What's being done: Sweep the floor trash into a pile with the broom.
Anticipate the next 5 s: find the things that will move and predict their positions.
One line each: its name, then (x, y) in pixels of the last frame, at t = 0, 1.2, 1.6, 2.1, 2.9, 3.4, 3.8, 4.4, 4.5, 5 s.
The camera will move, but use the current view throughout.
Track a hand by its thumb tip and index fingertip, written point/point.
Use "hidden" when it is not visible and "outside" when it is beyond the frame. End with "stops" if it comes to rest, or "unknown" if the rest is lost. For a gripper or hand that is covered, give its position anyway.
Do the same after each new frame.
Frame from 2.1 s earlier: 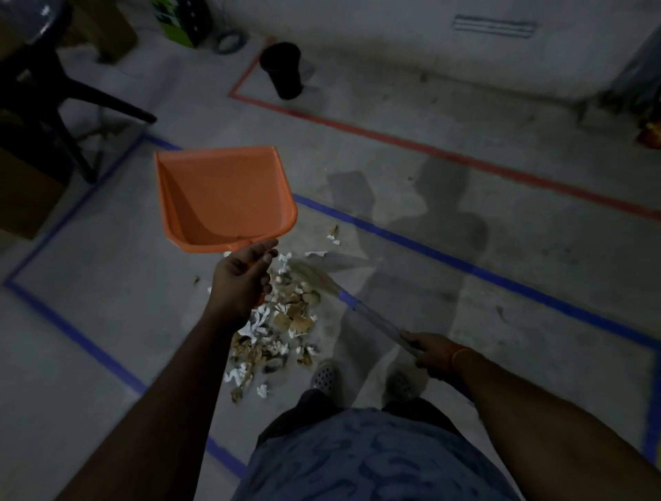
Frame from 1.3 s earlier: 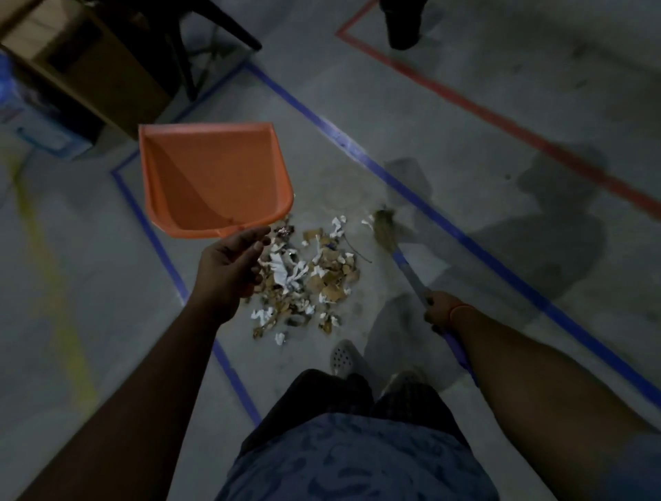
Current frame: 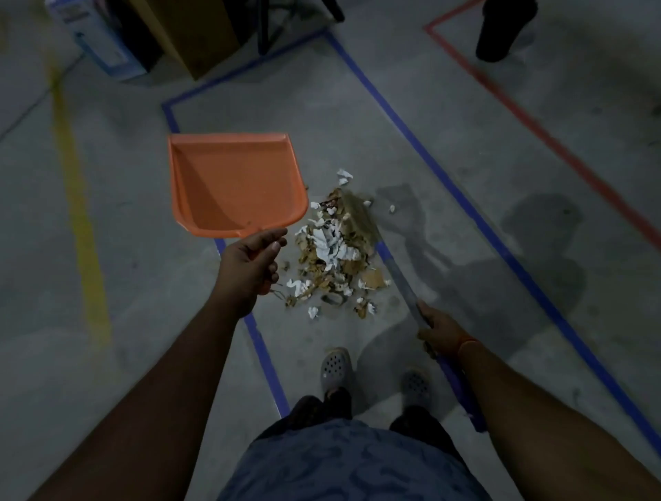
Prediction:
orange plastic dustpan: (238, 190) (238, 291) (274, 263) (287, 259) (290, 264) (268, 280) (146, 343) (129, 288) (145, 265) (188, 184)
grass broom with blue and grey handle: (403, 288) (406, 322) (446, 310) (470, 348) (479, 327) (474, 411) (351, 414) (402, 376) (416, 375) (394, 360)
pile of paper and cardboard scraps: (334, 251) (355, 250) (369, 254) (377, 258) (397, 275) (363, 320) (315, 285) (331, 244) stops
left hand: (275, 246)/(281, 233) (295, 332)/(298, 315) (327, 308)/(329, 291) (341, 305)/(340, 287) (342, 313)/(342, 296) (311, 339)/(320, 324) (198, 402)/(208, 382) (175, 344)/(186, 326) (184, 323)/(197, 307) (214, 244)/(225, 234)
right hand: (423, 332)/(420, 298) (428, 361)/(421, 344) (483, 346)/(463, 316) (540, 382)/(510, 364) (534, 379)/(505, 354) (495, 482)/(481, 446) (355, 468)/(346, 448) (395, 431)/(401, 398) (406, 429)/(411, 399) (395, 412)/(395, 384)

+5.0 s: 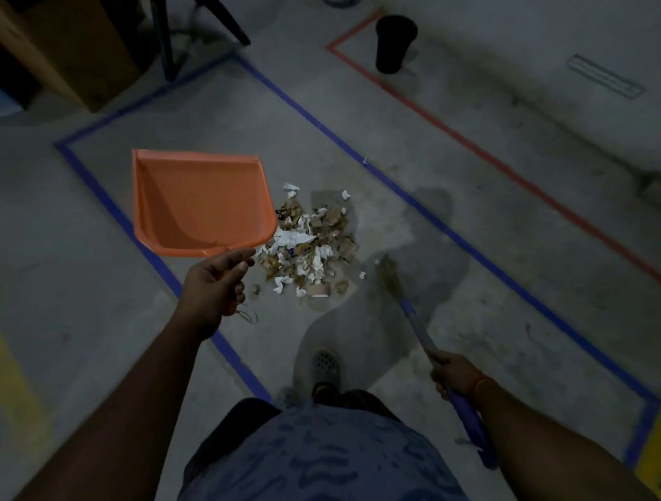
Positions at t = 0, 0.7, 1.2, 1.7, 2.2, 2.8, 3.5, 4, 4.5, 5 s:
orange plastic dustpan: (203, 208) (191, 150) (267, 98) (308, 39) (305, 54) (219, 118) (56, 274) (2, 157) outside outside
grass broom with blue and grey handle: (420, 334) (372, 299) (424, 187) (430, 135) (426, 165) (378, 189) (282, 265) (230, 191) (172, 148) (173, 163)
pile of paper and cardboard scraps: (306, 248) (297, 247) (307, 239) (307, 239) (318, 222) (318, 220) (291, 216) (255, 183) (214, 158) (205, 162)
left hand: (242, 265)/(250, 252) (231, 206)/(239, 196) (298, 147)/(304, 139) (340, 86)/(340, 78) (342, 95)/(338, 90) (275, 156)/(272, 146) (150, 294)/(148, 278) (85, 202)/(88, 190) (32, 146)/(42, 138) outside
right hand: (439, 377)/(427, 355) (390, 344)/(384, 326) (442, 221)/(429, 210) (453, 151)/(438, 150) (469, 179)/(450, 179) (416, 211)/(397, 207) (303, 273)/(295, 278) (234, 203)/(230, 199) (169, 171)/(162, 162) (145, 168)/(144, 168)

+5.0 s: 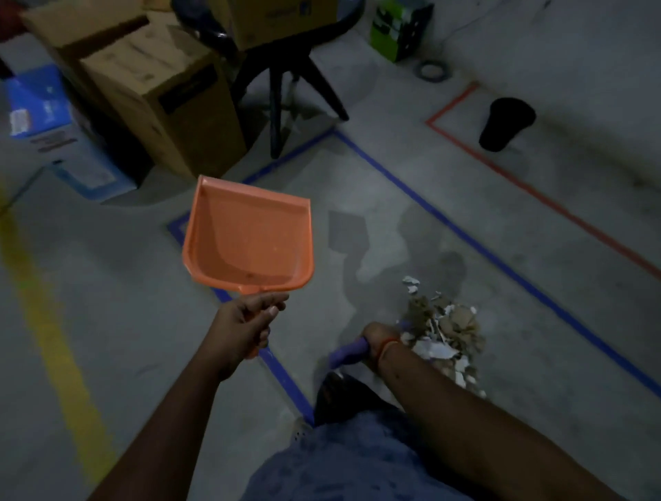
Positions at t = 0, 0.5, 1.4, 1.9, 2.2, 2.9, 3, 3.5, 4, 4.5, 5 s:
orange plastic dustpan: (249, 240) (261, 137) (305, 58) (357, 61) (398, 48) (491, 28) (499, 28) (570, 59) (607, 65) (593, 56) (550, 71)
grass broom with blue and grey handle: (397, 331) (354, 218) (352, 230) (376, 214) (379, 211) (413, 156) (422, 147) (505, 157) (532, 172) (478, 152) (434, 121)
pile of paper and cardboard scraps: (442, 336) (419, 264) (399, 279) (415, 285) (427, 291) (440, 280) (443, 278) (462, 303) (462, 303) (461, 288) (436, 356)
left hand: (273, 308)/(284, 299) (263, 193)/(274, 191) (278, 99)/(285, 100) (322, 90)/(328, 95) (362, 75)/(368, 79) (448, 47)/(453, 51) (455, 47)/(460, 51) (523, 69)/(527, 74) (557, 72)/(563, 76) (543, 63)/(547, 67) (505, 74)/(506, 79)
right hand: (361, 332)/(360, 332) (329, 219)/(327, 212) (334, 232)/(346, 232) (340, 224)/(348, 220) (359, 212)/(362, 211) (390, 150)/(397, 153) (402, 142)/(409, 143) (486, 151)/(494, 151) (518, 166)/(523, 166) (458, 144)/(464, 145) (404, 107)/(413, 111)

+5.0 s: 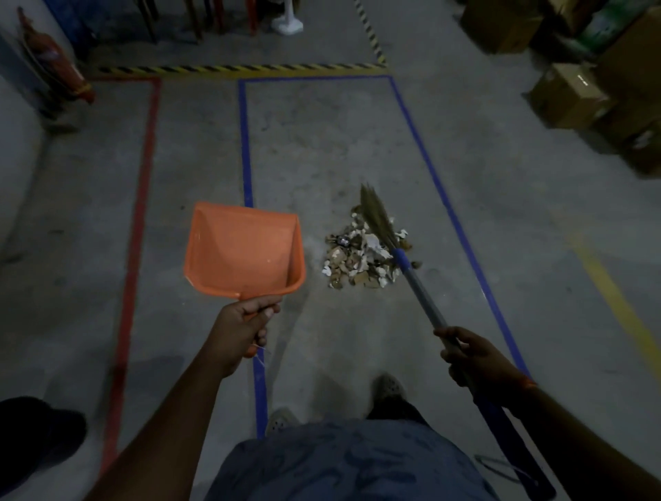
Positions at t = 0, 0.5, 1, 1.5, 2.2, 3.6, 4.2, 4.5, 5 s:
orange plastic dustpan: (246, 255) (345, 255) (346, 252) (342, 278) (350, 292) (355, 290) (354, 290) (354, 292) (355, 298)
grass broom with blue and grey handle: (426, 301) (462, 270) (424, 246) (406, 262) (407, 263) (408, 262) (410, 265) (409, 264) (416, 265)
left hand: (271, 312)/(279, 302) (372, 302)/(377, 294) (371, 286)/(374, 279) (354, 300)/(355, 295) (366, 309)/(366, 303) (372, 307)/(370, 301) (371, 307)/(370, 302) (371, 308)/(370, 303) (372, 317)/(370, 312)
right hand: (447, 352)/(437, 338) (487, 306)/(473, 293) (444, 268)/(431, 258) (426, 281)/(415, 274) (411, 268)/(407, 267) (401, 261)/(406, 261) (394, 263)/(397, 257) (394, 258)/(393, 253) (398, 259)/(393, 255)

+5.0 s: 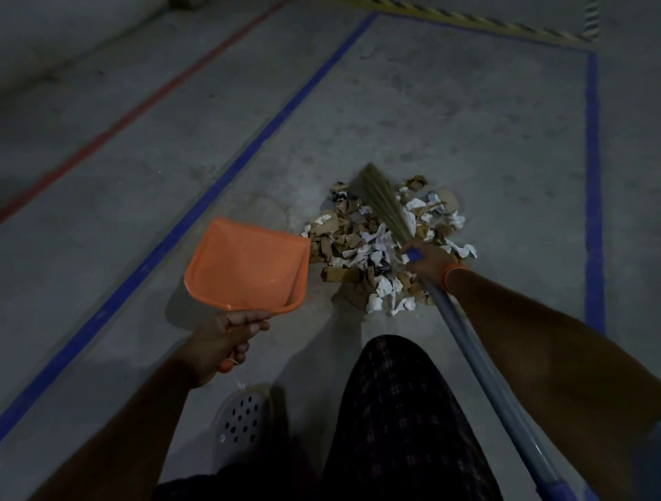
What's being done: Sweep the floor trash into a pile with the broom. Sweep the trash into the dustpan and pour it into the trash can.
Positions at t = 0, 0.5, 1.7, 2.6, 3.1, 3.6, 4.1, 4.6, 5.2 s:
orange plastic dustpan: (248, 270) (254, 277) (239, 307) (262, 289) (260, 296) (255, 300) (251, 300) (206, 302) (199, 299)
grass broom with blue and grey handle: (440, 297) (441, 308) (432, 315) (408, 294) (400, 336) (412, 356) (418, 338) (378, 293) (358, 303)
pile of paper and cardboard scraps: (384, 244) (384, 244) (377, 246) (384, 252) (395, 266) (394, 270) (385, 271) (385, 271) (384, 263)
left hand: (257, 327)/(266, 317) (228, 324)/(242, 316) (207, 338)/(224, 332) (232, 321)/(244, 322) (242, 316)/(257, 314) (239, 320)/(254, 316) (221, 326)/(238, 325) (171, 337)/(186, 333) (167, 338)/(182, 334)
right hand: (407, 266)/(402, 254) (417, 287)/(407, 251) (414, 304)/(404, 263) (401, 295)/(387, 274) (393, 338)/(372, 310) (403, 358)/(386, 325) (406, 341)/(392, 302) (373, 299)/(358, 266) (354, 309)/(334, 285)

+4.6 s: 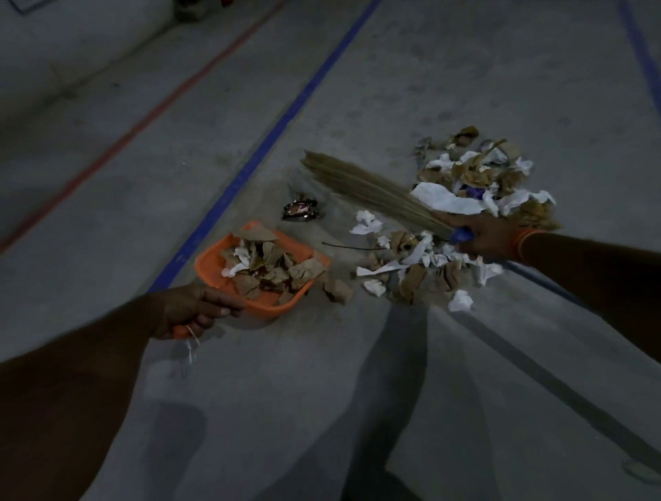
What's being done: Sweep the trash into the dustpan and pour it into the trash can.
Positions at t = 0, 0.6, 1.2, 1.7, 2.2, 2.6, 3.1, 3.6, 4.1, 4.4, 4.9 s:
orange plastic dustpan: (260, 273) (249, 274) (258, 255) (277, 262) (281, 272) (256, 332) (291, 325) (306, 311) (290, 273) (270, 255) (96, 177)
grass broom with blue and grey handle: (467, 238) (436, 258) (498, 286) (564, 319) (576, 326) (599, 326) (553, 354) (534, 381) (488, 332) (450, 303) (350, 154)
pile of paper and cardboard scraps: (465, 207) (460, 209) (477, 214) (477, 214) (477, 214) (477, 214) (474, 211) (478, 202) stops
left hand: (224, 316)/(242, 310) (218, 320)/(235, 315) (226, 308)/(241, 307) (236, 320)/(253, 321) (238, 334)/(255, 336) (192, 388)/(210, 390) (233, 376)/(250, 379) (267, 354)/(284, 355) (268, 318)/(287, 312) (261, 296)/(277, 285) (107, 244)/(126, 231)
right hand: (460, 246)/(435, 210) (433, 266)/(404, 243) (481, 295)/(452, 252) (537, 326)/(503, 277) (547, 330)/(518, 276) (583, 338)/(558, 292) (545, 365)/(513, 320) (524, 390)/(489, 345) (477, 337)/(446, 289) (443, 304)/(411, 263) (358, 167)/(290, 107)

